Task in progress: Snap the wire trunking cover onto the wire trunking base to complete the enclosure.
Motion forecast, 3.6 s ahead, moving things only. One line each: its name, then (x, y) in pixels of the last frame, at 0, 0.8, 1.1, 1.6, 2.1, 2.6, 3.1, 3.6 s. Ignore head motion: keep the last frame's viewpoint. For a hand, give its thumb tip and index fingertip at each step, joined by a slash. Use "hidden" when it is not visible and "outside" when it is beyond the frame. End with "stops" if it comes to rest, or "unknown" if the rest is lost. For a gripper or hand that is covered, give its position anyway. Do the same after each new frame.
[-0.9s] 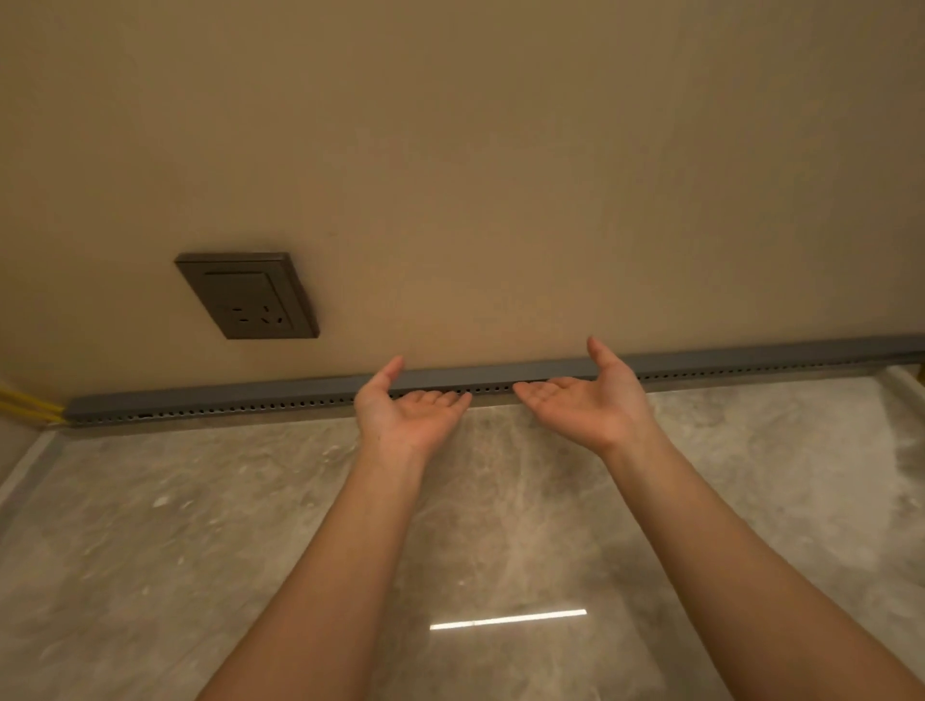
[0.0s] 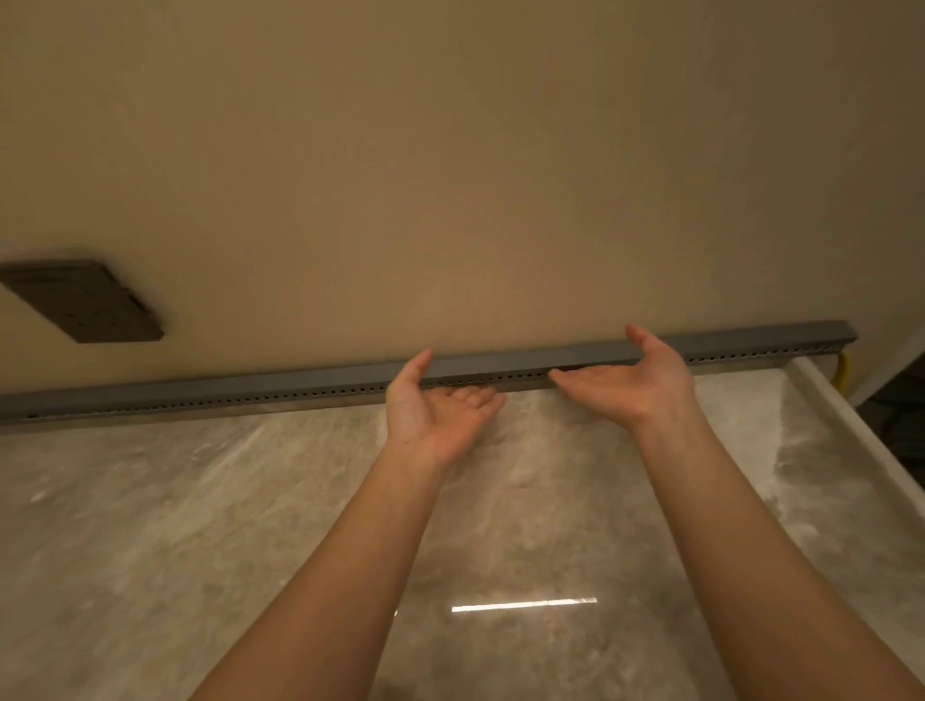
long gray wire trunking cover: (379, 374) (379, 374) (379, 374) (379, 374) (379, 374) (478, 367) (485, 366) (488, 366)
left hand: (442, 350)/(461, 392) (478, 334)/(485, 381) (566, 337)/(557, 374) (621, 342)/(616, 372) (666, 354)/(695, 377) (640, 335)/(671, 369) (612, 337)/(640, 368) (639, 353)/(655, 383)
right hand: (616, 323)/(567, 370) (672, 337)/(612, 375) (745, 318)/(693, 364) (793, 278)/(713, 317) (877, 346)/(851, 338) (842, 333)/(844, 326) (805, 333)/(808, 328) (780, 350)/(820, 324)

